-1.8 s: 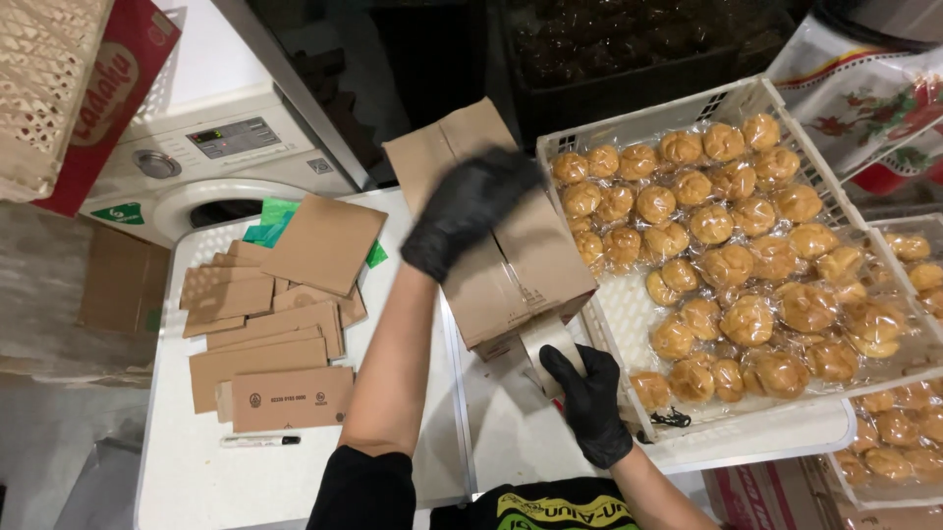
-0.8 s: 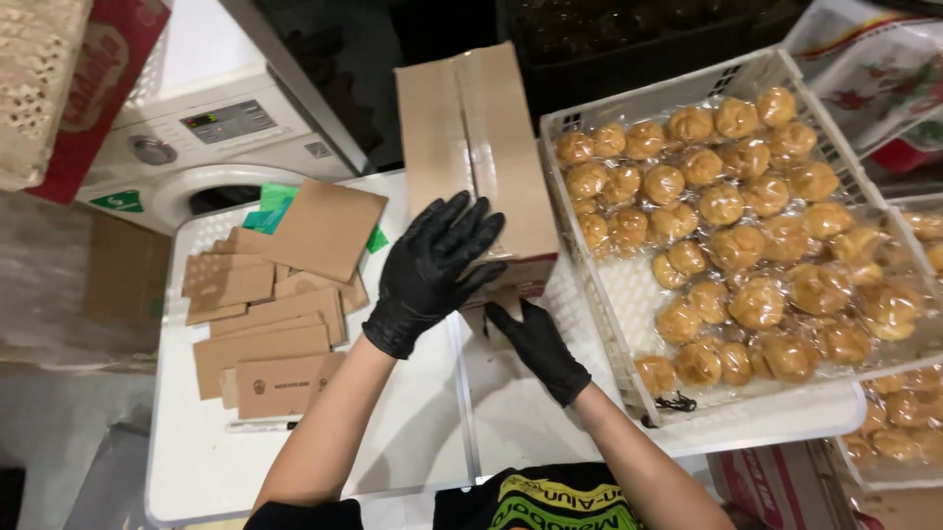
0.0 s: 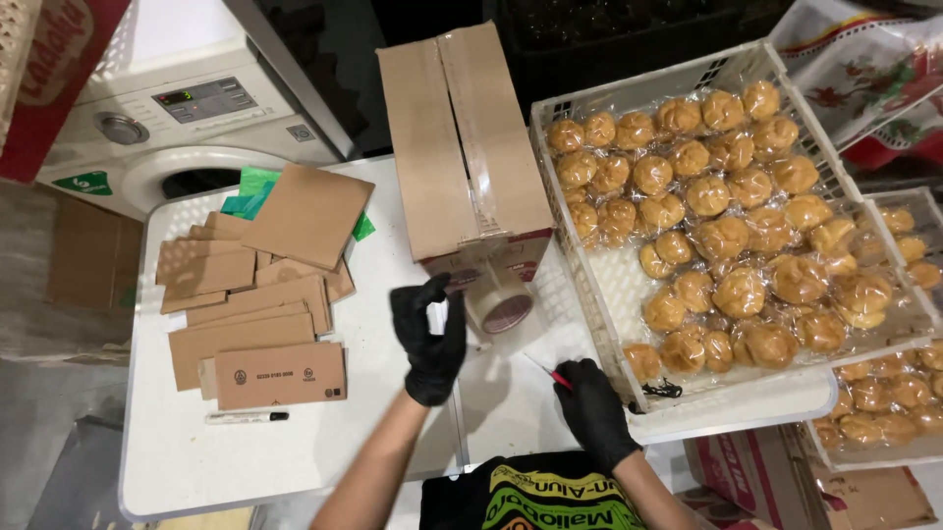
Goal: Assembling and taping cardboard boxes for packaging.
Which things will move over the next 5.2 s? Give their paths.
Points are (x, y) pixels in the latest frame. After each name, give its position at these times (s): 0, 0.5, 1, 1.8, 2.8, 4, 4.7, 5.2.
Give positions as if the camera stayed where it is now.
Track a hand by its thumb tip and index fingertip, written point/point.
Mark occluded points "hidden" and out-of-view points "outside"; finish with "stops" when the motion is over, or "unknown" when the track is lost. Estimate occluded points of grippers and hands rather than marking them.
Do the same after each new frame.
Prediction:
roll of clear packing tape: (500, 302) (507, 288) (522, 288) (520, 332) (520, 386) (491, 182) (483, 192) (427, 369)
red utility knife: (557, 377) (578, 288) (534, 225) hidden (568, 302) (494, 384) stops
left hand: (451, 288)/(446, 276) (501, 298)/(471, 276) (511, 286)/(490, 274) (530, 312)/(519, 287) (529, 371)/(530, 348) (506, 172)/(502, 132) (503, 176)/(493, 133) (443, 366)/(426, 324)
right hand: (558, 382)/(556, 364) (561, 306)/(554, 285) (534, 239)/(521, 227) (563, 290)/(533, 275) (560, 310)/(568, 307) (503, 272)/(519, 293) (520, 275)/(540, 286) (532, 344)/(544, 318)

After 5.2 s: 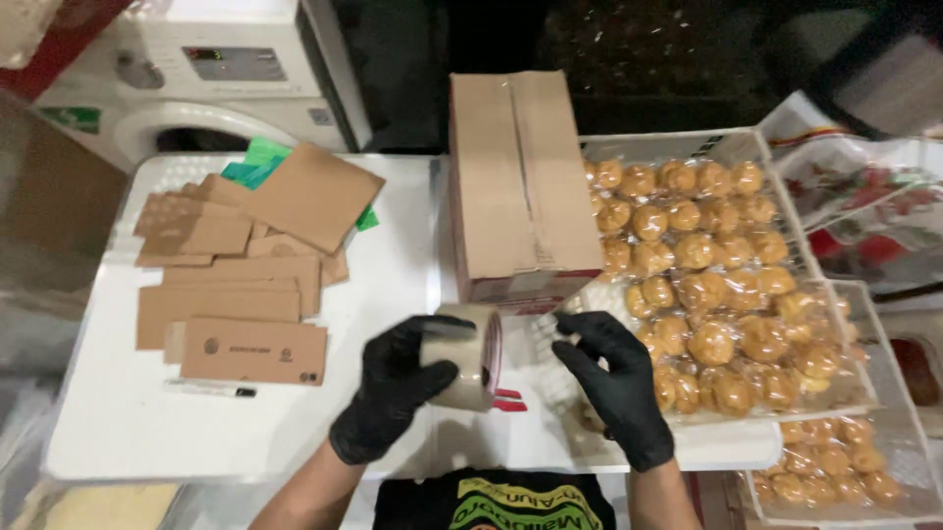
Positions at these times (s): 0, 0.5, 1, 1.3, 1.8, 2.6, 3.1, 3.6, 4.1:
roll of clear packing tape: (461, 356) (409, 396) (406, 346) (421, 343) (428, 345) (431, 346) (405, 350) (407, 384) (183, 416)
red utility knife: (501, 399) (501, 399) (501, 399) (501, 399) (501, 399) (501, 399) (501, 399) (481, 395) (459, 391)
left hand: (466, 359)/(456, 316) (435, 399)/(422, 362) (419, 367)/(404, 333) (428, 380)/(410, 335) (426, 372)/(416, 335) (439, 367)/(416, 332) (421, 375)/(403, 347) (429, 400)/(383, 345) (188, 384)/(157, 368)
right hand: (550, 353)/(564, 330) (437, 382)/(434, 350) (427, 361)/(426, 351) (428, 363)/(428, 359) (441, 359)/(440, 360) (438, 356)/(469, 319) (428, 372)/(448, 329) (420, 388)/(428, 354) (475, 382)/(468, 376)

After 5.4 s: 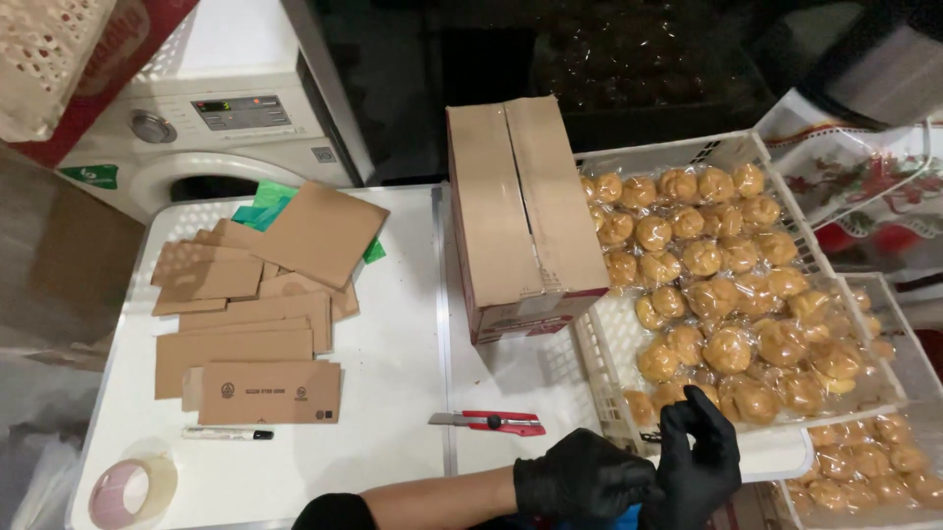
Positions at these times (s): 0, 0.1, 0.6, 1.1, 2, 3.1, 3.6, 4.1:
Mi Goreng cardboard box: (526, 218) (526, 218) (526, 218) (526, 218) (526, 218) (511, 223) (450, 321) (490, 308)
red utility knife: (491, 421) (491, 421) (491, 421) (491, 421) (491, 421) (501, 441) (615, 417) (637, 341)
left hand: (639, 488)/(641, 488) (658, 494)/(657, 487) (654, 466)/(643, 480) (613, 491)/(608, 491) outside/(523, 527) (510, 307)/(537, 251) (315, 343)/(310, 314) (373, 354)/(360, 326)
right hand: (670, 409)/(696, 394) (678, 412)/(709, 396) (742, 361)/(729, 294) (614, 390)/(589, 355) (690, 528)/(584, 468) (506, 454)/(512, 424) (598, 414)/(594, 401) (633, 333)/(626, 335)

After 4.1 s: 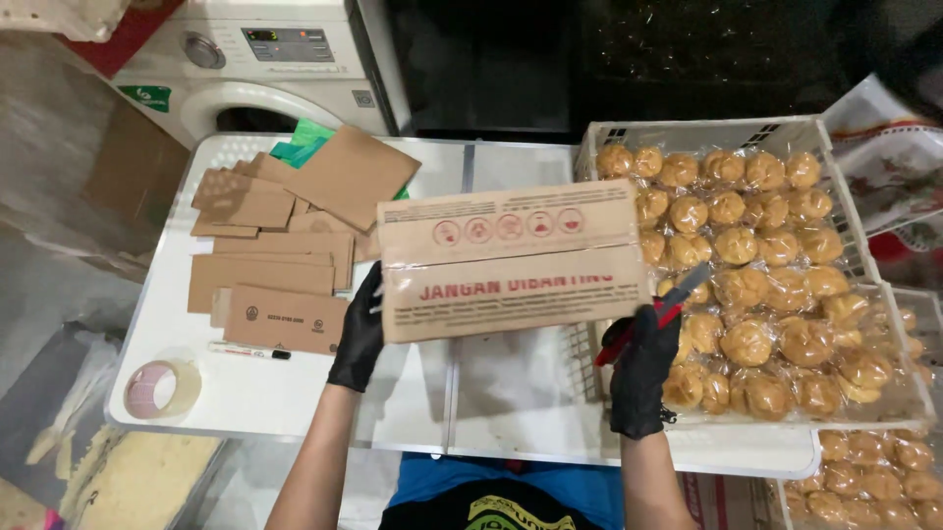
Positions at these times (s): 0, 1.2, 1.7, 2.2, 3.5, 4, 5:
Mi Goreng cardboard box: (511, 262) (503, 268) (503, 268) (503, 268) (495, 221) (496, 216) (501, 214)
red utility knife: (657, 315) (553, 373) (529, 391) (565, 380) (544, 315) (518, 299) (513, 277)
left hand: (392, 294)/(382, 266) (427, 258)/(403, 207) (538, 309)/(476, 272) (513, 320)/(414, 278) (500, 175)/(494, 141) (499, 173)/(493, 137) (502, 176)/(503, 139)
right hand: (654, 308)/(646, 310) (513, 366)/(504, 373) (491, 392)/(510, 362) (521, 365)/(523, 376) (534, 325)/(536, 314) (513, 307)/(512, 292) (507, 292)/(507, 279)

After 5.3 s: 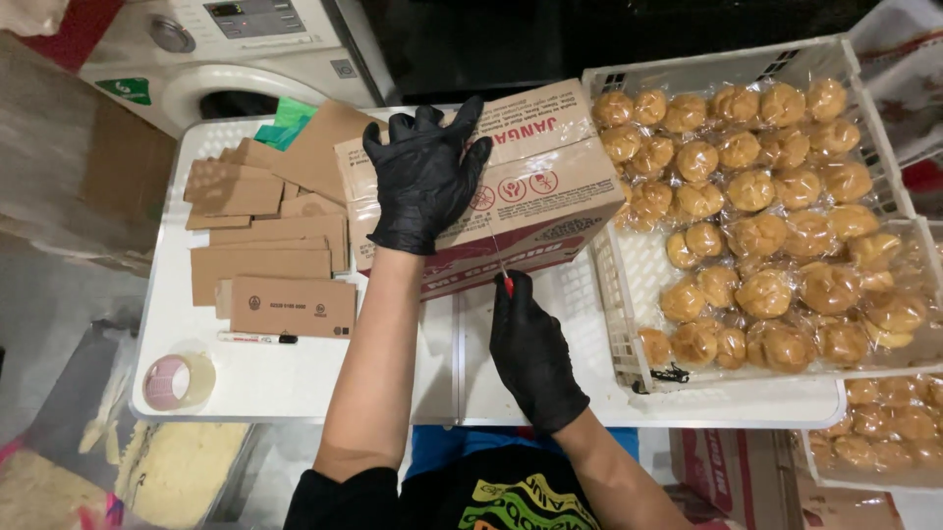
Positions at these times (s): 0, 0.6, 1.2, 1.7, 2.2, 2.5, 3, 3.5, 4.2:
Mi Goreng cardboard box: (480, 187) (478, 188) (476, 189) (466, 175) stops
left hand: (480, 147)/(478, 104) (484, 146)/(477, 102) (482, 147)/(474, 102) (514, 237)/(507, 169) (490, 239)/(509, 189) (491, 236)/(513, 187) stops
right hand: (504, 301)/(506, 284) (493, 276)/(501, 276) (496, 302)/(506, 297) (489, 281)/(504, 263) (491, 291)/(504, 273) (495, 303)/(509, 278) (491, 287)/(506, 270) (496, 304)/(510, 285) (497, 301)/(510, 282)

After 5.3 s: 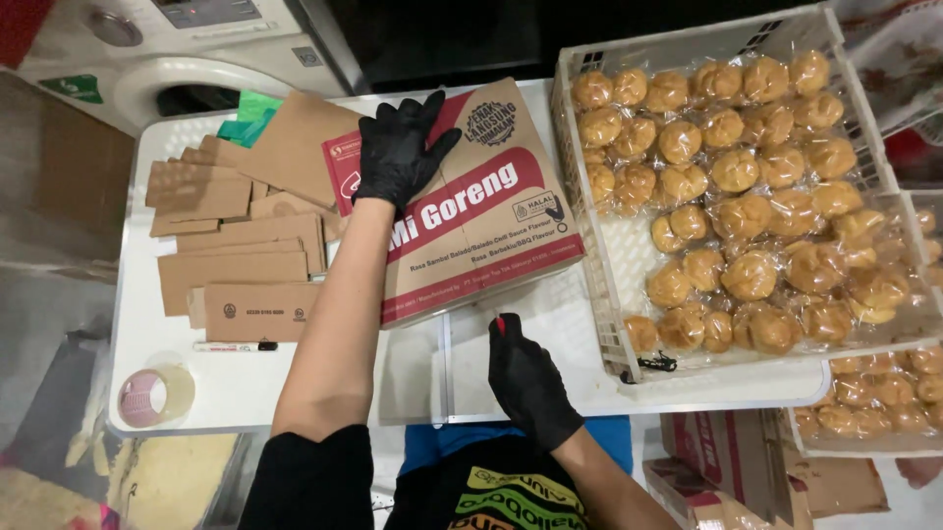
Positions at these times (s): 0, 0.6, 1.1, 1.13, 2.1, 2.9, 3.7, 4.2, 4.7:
Mi Goreng cardboard box: (454, 203) (454, 204) (455, 203) (454, 203) (457, 204) (448, 214) (445, 235) (454, 179) (453, 176)
red utility knife: (500, 322) (495, 315) (499, 322) (497, 317) (501, 323) (622, 308) (596, 169) (508, 256) (490, 270)
left hand: (458, 133)/(441, 91) (457, 131)/(439, 91) (458, 132)/(440, 93) (458, 132)/(441, 93) (457, 133)/(439, 92) (368, 193)/(358, 161) (377, 213)/(360, 125) (461, 127)/(441, 77) (463, 126)/(442, 71)
right hand: (494, 329)/(499, 330) (494, 318)/(497, 320) (497, 326)/(499, 330) (495, 321)/(497, 325) (496, 327)/(500, 328) (610, 300)/(593, 299) (562, 175)/(572, 183) (496, 266)/(503, 263) (478, 278)/(483, 273)

